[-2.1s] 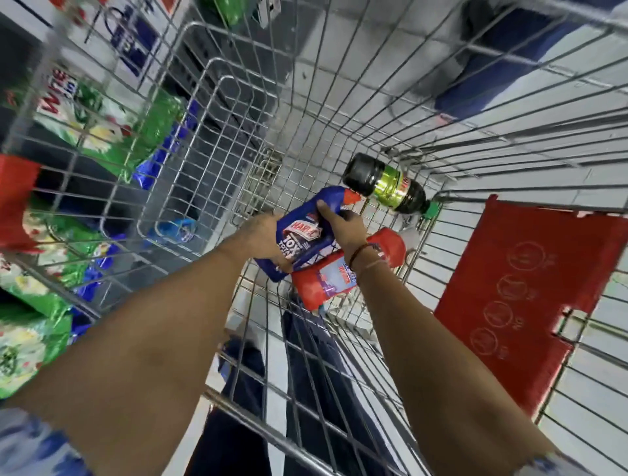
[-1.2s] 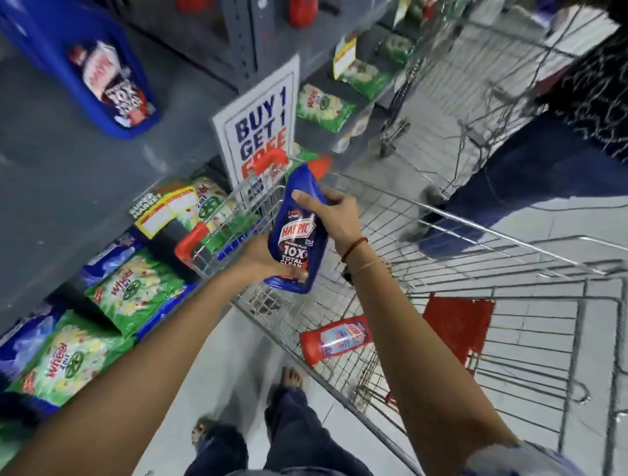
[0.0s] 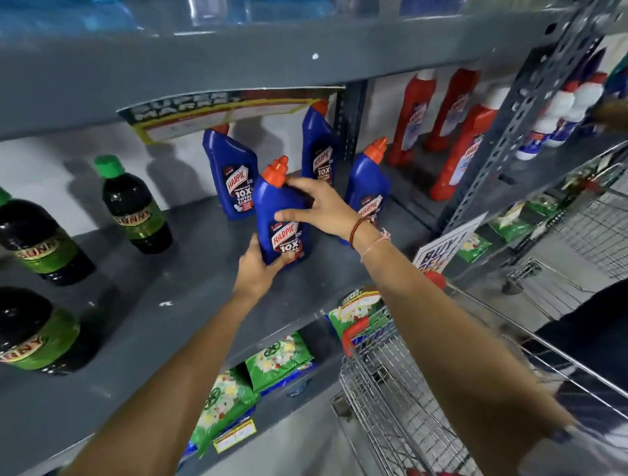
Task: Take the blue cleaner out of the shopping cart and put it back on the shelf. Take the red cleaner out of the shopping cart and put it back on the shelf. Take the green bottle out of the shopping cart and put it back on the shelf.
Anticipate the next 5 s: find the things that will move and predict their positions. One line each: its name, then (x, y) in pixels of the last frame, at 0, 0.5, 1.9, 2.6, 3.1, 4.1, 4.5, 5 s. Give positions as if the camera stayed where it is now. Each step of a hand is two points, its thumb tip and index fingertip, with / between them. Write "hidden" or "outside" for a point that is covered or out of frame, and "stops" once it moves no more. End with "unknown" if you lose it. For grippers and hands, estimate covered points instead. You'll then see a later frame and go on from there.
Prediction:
red Harpic cleaner bottle with white cap: outside outside (490, 463) (427, 348) (46, 396) outside outside outside
left hand: (293, 254)/(273, 232) (432, 379)/(433, 342) outside/(467, 454) (438, 397)/(415, 360) (103, 439)/(66, 410) outside (196, 417)/(184, 417) (463, 424)/(459, 407)
right hand: (277, 219)/(277, 188) (460, 401)/(450, 411) (513, 436)/(502, 439) (427, 298)/(434, 305) outside/(5, 357) outside (202, 362)/(207, 352) (498, 444)/(502, 449)

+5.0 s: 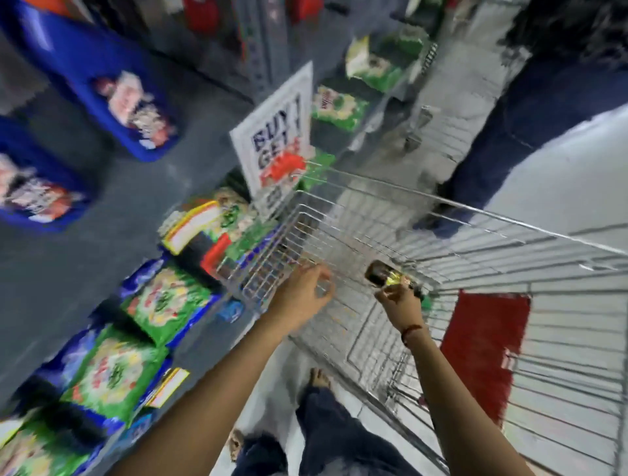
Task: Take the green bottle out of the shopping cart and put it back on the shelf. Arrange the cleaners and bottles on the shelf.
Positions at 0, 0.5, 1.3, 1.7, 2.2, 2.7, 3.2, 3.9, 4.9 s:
blue Harpic cleaner bottle with orange cap: (27, 180) (27, 180) (27, 180) (27, 180) (27, 180) (27, 180) (27, 180) (27, 180) (4, 165)
dark Sunny bottle with green cap and label: (394, 280) (400, 283) (379, 257) (334, 240) (73, 273) outside outside outside outside
left hand: (332, 293)/(329, 280) (381, 289)/(383, 263) (380, 288)/(363, 274) (341, 279)/(327, 261) (128, 315)/(115, 286) outside outside outside (60, 230)/(35, 216)
right hand: (374, 292)/(382, 293) (418, 291)/(405, 297) (395, 233)/(389, 238) (342, 198)/(336, 210) (39, 208)/(60, 230) outside outside outside (73, 219)/(73, 171)

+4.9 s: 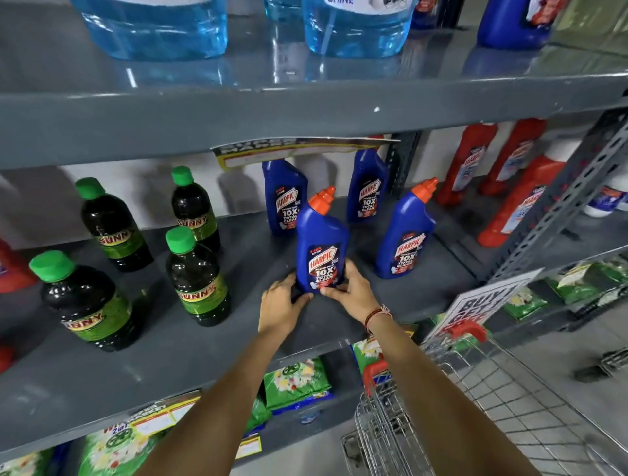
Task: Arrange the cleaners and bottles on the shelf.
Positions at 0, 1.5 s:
blue Harpic cleaner bottle with orange cap: (322, 247) (271, 288)
red Harpic cleaner bottle with white cap: (5, 358) outside
left hand: (310, 292)/(301, 275) outside
right hand: (320, 290)/(335, 260) outside/(6, 335)

